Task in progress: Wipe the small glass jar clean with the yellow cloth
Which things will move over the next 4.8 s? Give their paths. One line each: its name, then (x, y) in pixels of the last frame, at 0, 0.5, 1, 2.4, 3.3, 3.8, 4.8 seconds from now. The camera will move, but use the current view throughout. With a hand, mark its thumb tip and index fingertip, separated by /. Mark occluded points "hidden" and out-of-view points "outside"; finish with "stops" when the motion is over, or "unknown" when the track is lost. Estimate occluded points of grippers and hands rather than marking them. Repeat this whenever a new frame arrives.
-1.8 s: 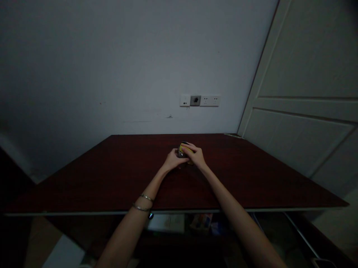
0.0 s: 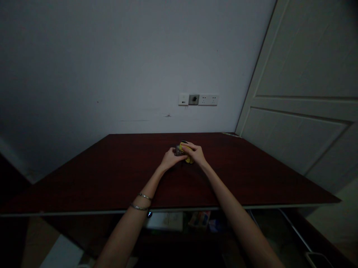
left hand: (185, 157)/(178, 151) (186, 158)/(180, 150) (183, 152)/(182, 153) (185, 161)/(180, 146) (186, 160)/(181, 145) (187, 161)/(184, 146) (189, 165)/(187, 148)
right hand: (183, 148)/(182, 144) (185, 145)/(182, 143) (183, 160)/(181, 140) (186, 145)/(182, 142) (184, 149)/(182, 144) (184, 148)/(182, 143) (186, 146)/(183, 145)

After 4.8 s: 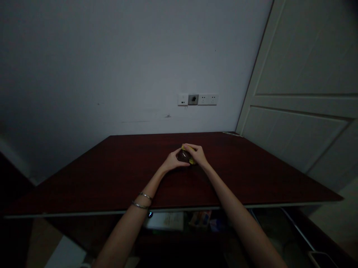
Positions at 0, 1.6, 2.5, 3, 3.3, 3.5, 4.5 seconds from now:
left hand: (189, 165)/(187, 148) (186, 159)/(182, 146) (186, 160)/(178, 145) (187, 160)/(181, 145) unknown
right hand: (186, 146)/(183, 144) (182, 150)/(184, 142) (184, 147)/(181, 144) (184, 148)/(181, 145) (183, 150)/(180, 146) (183, 149)/(180, 145) (179, 154)/(176, 150)

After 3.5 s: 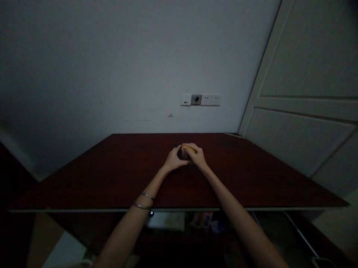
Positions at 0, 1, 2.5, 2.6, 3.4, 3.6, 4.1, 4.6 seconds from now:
left hand: (189, 162)/(185, 146) (186, 158)/(185, 151) (188, 157)/(185, 149) (189, 157)/(186, 149) (184, 149)/(184, 155) (183, 149)/(184, 156) (187, 159)/(180, 141) (187, 158)/(181, 144)
right hand: (186, 149)/(183, 145) (181, 154)/(178, 150) (187, 149)/(185, 146) (188, 147)/(185, 145) (182, 161)/(183, 141) (181, 160)/(183, 141) (185, 150)/(186, 141) (186, 150)/(184, 143)

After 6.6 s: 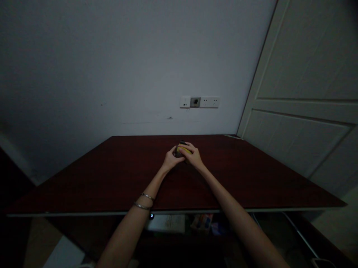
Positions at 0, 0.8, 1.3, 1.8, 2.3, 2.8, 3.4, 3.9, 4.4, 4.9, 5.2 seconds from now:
right hand: (181, 150)/(179, 146) (183, 147)/(181, 144) (189, 152)/(181, 144) (180, 159)/(180, 144) (184, 149)/(185, 142) (184, 148)/(181, 145) (181, 152)/(180, 148) (181, 151)/(180, 147) stops

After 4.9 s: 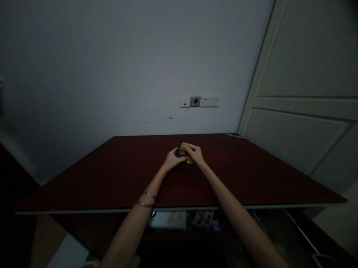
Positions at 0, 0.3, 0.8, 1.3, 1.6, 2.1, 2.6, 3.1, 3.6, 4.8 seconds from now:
left hand: (187, 159)/(183, 150) (186, 155)/(182, 149) (186, 156)/(182, 148) (181, 151)/(180, 152) (179, 150)/(181, 154) (184, 159)/(181, 150) (185, 160)/(179, 146) unknown
right hand: (184, 147)/(182, 144) (184, 148)/(182, 144) (184, 147)/(182, 144) (183, 152)/(181, 141) (180, 156)/(181, 141) (181, 150)/(182, 144) (183, 148)/(180, 145) (182, 150)/(179, 147) (181, 151)/(179, 147) (187, 148)/(182, 140)

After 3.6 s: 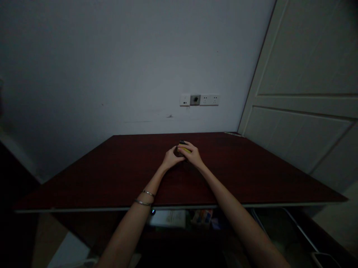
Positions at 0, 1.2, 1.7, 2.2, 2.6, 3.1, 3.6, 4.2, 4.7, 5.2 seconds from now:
left hand: (184, 158)/(181, 148) (182, 152)/(181, 150) (180, 149)/(180, 152) (184, 158)/(181, 145) (185, 160)/(178, 143) (184, 159)/(179, 144) (186, 161)/(181, 144) (186, 158)/(183, 149) (186, 157)/(182, 151) (183, 152)/(181, 153)
right hand: (181, 149)/(179, 146) (187, 147)/(182, 139) (181, 156)/(180, 139) (181, 148)/(182, 140) (182, 148)/(179, 144) stops

